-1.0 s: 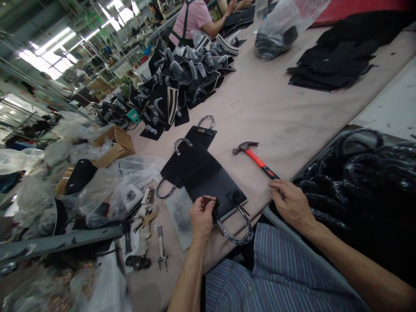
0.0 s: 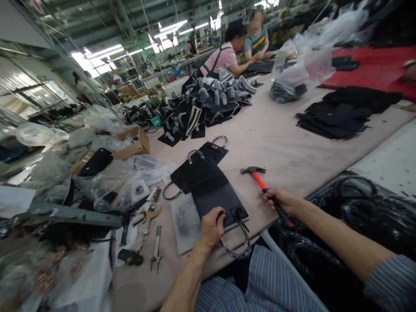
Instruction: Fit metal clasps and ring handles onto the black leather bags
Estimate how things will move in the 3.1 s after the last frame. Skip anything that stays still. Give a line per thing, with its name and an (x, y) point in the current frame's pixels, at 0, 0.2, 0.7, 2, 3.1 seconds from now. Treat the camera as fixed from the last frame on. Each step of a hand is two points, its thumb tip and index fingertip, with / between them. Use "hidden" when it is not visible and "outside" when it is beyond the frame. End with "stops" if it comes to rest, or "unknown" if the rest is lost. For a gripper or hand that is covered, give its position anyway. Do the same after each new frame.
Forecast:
claw hammer with red and black handle: (263, 187) (258, 189) (263, 200) (257, 190) (257, 190)
thin dark metal punch: (222, 212) (221, 214) (220, 213) (223, 212) (179, 227)
left hand: (223, 216)/(226, 215) (223, 217)/(226, 215) (222, 217)/(225, 215) (223, 215)/(227, 213) (179, 221)/(178, 226)
right hand: (262, 194)/(263, 196) (261, 193)/(264, 203) (265, 217)/(271, 223) (244, 208)/(241, 197) (232, 224)/(225, 211)

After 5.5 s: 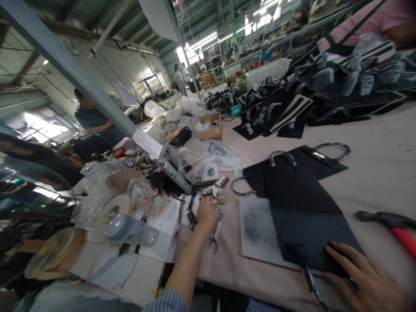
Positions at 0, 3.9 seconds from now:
left hand: (212, 204)/(213, 199) (201, 201)/(202, 199)

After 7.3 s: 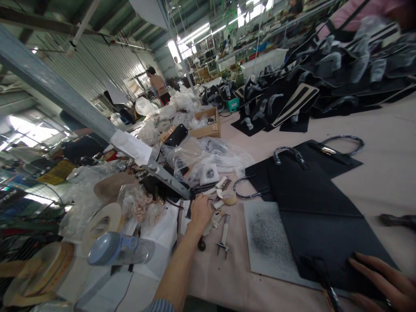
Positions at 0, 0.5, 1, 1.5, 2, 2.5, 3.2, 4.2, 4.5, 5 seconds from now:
thick silver pronged punch: hidden hidden hidden (220, 175) (295, 233) (324, 254) (323, 255) (315, 251) (316, 254) (319, 254)
left hand: (208, 200)/(210, 201) (223, 188)/(225, 187) (228, 180)/(227, 181) (224, 180)/(219, 180) (298, 232)/(285, 225) (325, 258)/(315, 247) (322, 258)/(313, 248) (332, 261)/(327, 252) (332, 263)/(329, 254) (335, 264)/(333, 256)

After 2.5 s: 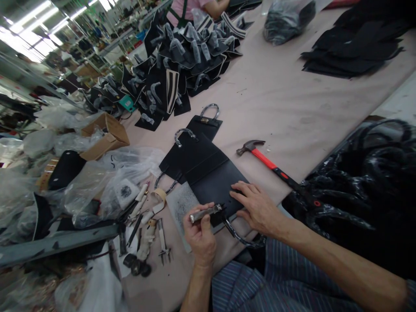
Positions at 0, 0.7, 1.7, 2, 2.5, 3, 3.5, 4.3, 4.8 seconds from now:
claw hammer with red and black handle: (271, 166) (271, 166) (271, 166) (271, 166) (271, 166) (271, 166) (271, 166) (272, 169) (299, 144)
thick silver pronged punch: (205, 212) (207, 212) (207, 209) (209, 211) (209, 210) (212, 208) (215, 206) (221, 202) (224, 198)
left hand: (206, 215)/(200, 211) (206, 215)/(200, 212) (217, 209)/(214, 204) stops
right hand: (241, 208)/(229, 194) (242, 208)/(230, 194) (242, 209)/(231, 193) (242, 209)/(231, 193) (242, 208)/(231, 193) (243, 210)/(231, 193) (245, 216)/(234, 191) (279, 184)/(276, 179) (302, 172)/(307, 184)

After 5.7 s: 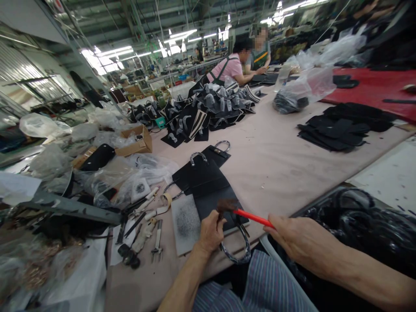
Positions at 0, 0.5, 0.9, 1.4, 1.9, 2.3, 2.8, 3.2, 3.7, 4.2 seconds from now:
claw hammer with red and black handle: (261, 221) (267, 199) (270, 200) (270, 200) (270, 200) (270, 200) (270, 200) (270, 200) (270, 201) (270, 185)
thick silver pronged punch: (220, 215) (220, 215) (217, 216) (203, 209) (213, 214) (212, 215) (213, 215) (220, 214) (224, 215) (224, 212)
left hand: (221, 220)/(223, 219) (221, 220)/(223, 216) (221, 218)/(223, 216) (210, 211)/(209, 209) (221, 216)/(221, 213) (220, 217)/(220, 214) (221, 217)/(222, 214) (225, 217)/(227, 214) stops
right hand: (267, 225)/(279, 234) (266, 204)/(267, 203) (234, 225)/(230, 212) (235, 225)/(230, 212) (237, 225)/(231, 211) (237, 225)/(231, 211) (237, 225)/(231, 211) (237, 225)/(231, 212) (274, 210)/(277, 205) (274, 192)/(274, 203)

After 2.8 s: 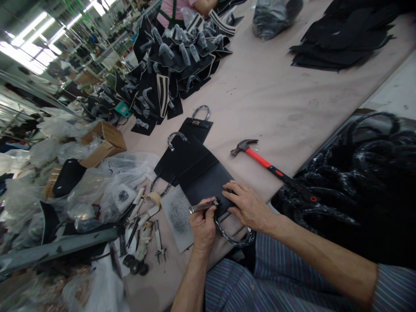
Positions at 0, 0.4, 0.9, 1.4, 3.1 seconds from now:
claw hammer with red and black handle: (265, 164) (265, 164) (266, 166) (260, 153) (238, 168)
thick silver pronged punch: (203, 206) (209, 203) (214, 202) (213, 199) (188, 204)
left hand: (212, 206)/(213, 201) (216, 205)/(218, 199) (218, 206)/(219, 201) (217, 207)/(218, 203) (196, 207)/(200, 204)
right hand: (233, 206)/(222, 194) (233, 207)/(222, 195) (272, 176)/(274, 169) (266, 166)/(269, 177) (224, 213)/(216, 201)

